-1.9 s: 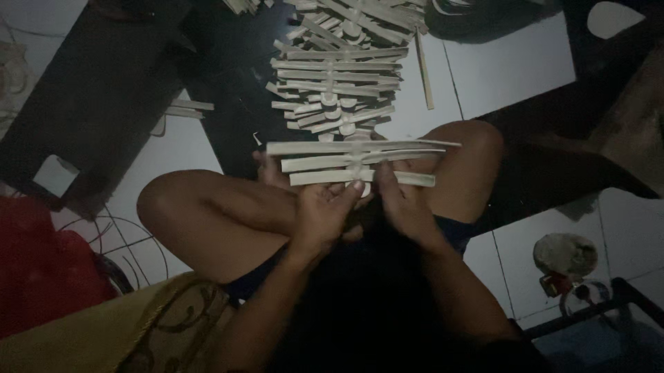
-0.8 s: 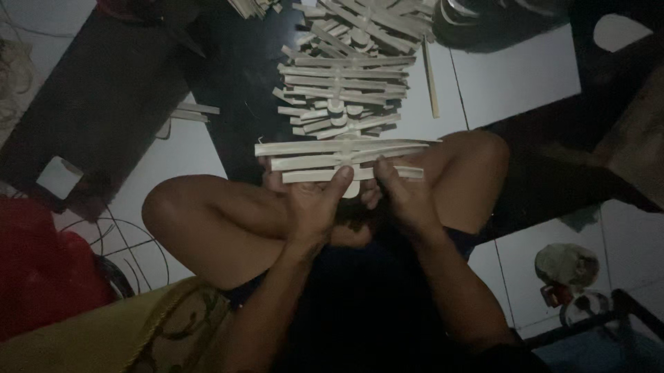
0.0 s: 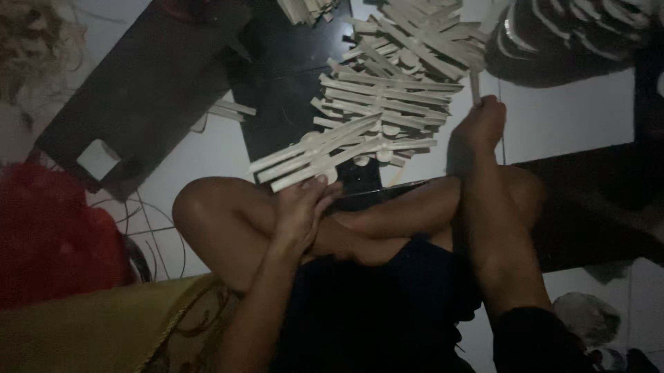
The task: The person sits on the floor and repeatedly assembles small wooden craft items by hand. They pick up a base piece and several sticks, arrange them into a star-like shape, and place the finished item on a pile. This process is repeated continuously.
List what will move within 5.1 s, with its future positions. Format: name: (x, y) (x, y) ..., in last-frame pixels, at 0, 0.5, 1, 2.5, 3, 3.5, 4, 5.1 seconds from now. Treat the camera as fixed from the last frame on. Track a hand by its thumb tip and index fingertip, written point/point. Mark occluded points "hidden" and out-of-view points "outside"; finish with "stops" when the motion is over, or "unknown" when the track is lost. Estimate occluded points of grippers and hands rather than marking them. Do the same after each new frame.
wooden base piece with sticks: (317, 153) (359, 92) stops
wooden base piece with sticks: (220, 111) (220, 111) (221, 112) (381, 210) (384, 219) (391, 242) (393, 225) (393, 233)
flat wooden stick: (476, 91) (468, 107) (468, 109) (413, 242) (415, 237) (418, 233) hidden (427, 229)
left hand: (325, 174)/(326, 163) (272, 105)/(258, 104) (213, 120)/(197, 129) (383, 229)/(379, 209) (380, 230)/(380, 216) (390, 239)/(392, 226) (385, 234)/(391, 223) (380, 238)/(389, 224)
right hand: (480, 109)/(480, 107) (468, 120)/(475, 116) (468, 120)/(476, 117) (407, 235)/(406, 221) (399, 237)/(395, 227) (399, 229)/(397, 216) (407, 241)/(400, 230) (405, 238)/(396, 227)

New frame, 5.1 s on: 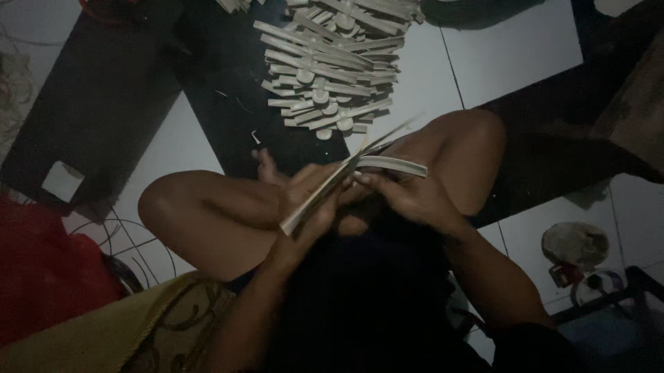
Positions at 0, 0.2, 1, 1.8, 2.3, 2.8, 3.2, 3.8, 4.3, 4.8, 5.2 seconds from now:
wooden base piece with sticks: (347, 170) (349, 170) (361, 164) (358, 160) (360, 159) (380, 170) (386, 168) (353, 154) (349, 156) (324, 164) (238, 163)
flat wooden stick: (382, 163) (386, 160) (391, 163) (387, 166) (390, 174) (419, 189) (408, 185) (356, 167) (349, 167) (322, 179) (248, 177)
left hand: (344, 184)/(350, 169) (342, 187)/(350, 170) (349, 185)/(345, 171) (345, 178)/(343, 163) (347, 185)/(346, 170) (362, 191)/(364, 179) (334, 195)/(333, 190) (340, 175)/(348, 163) (340, 176)/(341, 159) (321, 174)/(317, 162) (250, 182)/(240, 165)
right hand: (366, 178)/(358, 171) (362, 179)/(360, 170) (363, 182)/(361, 161) (364, 182)/(366, 164) (369, 179)/(367, 166) (369, 181)/(362, 180) (379, 174)/(372, 178) (373, 166)/(367, 160) (375, 160)/(363, 163) (365, 192)/(359, 188) (344, 114)/(368, 72)

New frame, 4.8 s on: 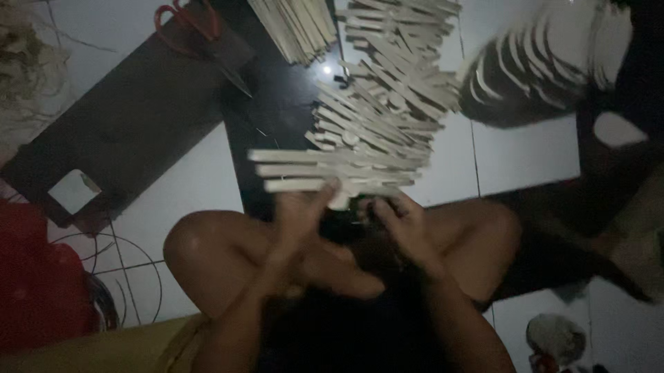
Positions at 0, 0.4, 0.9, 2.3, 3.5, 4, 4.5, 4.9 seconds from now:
wooden base piece with sticks: (337, 171) (254, 163) (311, 168) (300, 151) (330, 164) (338, 170) (341, 175) (342, 188)
flat wooden stick: (334, 185) (264, 177) (319, 180) (304, 162) (335, 176) (343, 180) (347, 185) (348, 194)
bundle of flat wooden sticks: (296, 25) (296, 25) (394, 54) (339, 177) (309, 161) stops
left hand: (334, 180)/(330, 168) (266, 183)/(256, 165) (319, 190)/(319, 175) (298, 169)/(295, 154) (335, 189)/(337, 171) (341, 193)/(342, 181) (350, 197)/(355, 195) (348, 193)/(348, 181)
right hand: (375, 201)/(368, 197) (358, 122)/(384, 84) (389, 81)/(416, 52) (370, 167)/(373, 165) (363, 194)/(359, 182) (363, 197)/(359, 192) (365, 199)/(359, 192) (369, 189)/(367, 177)

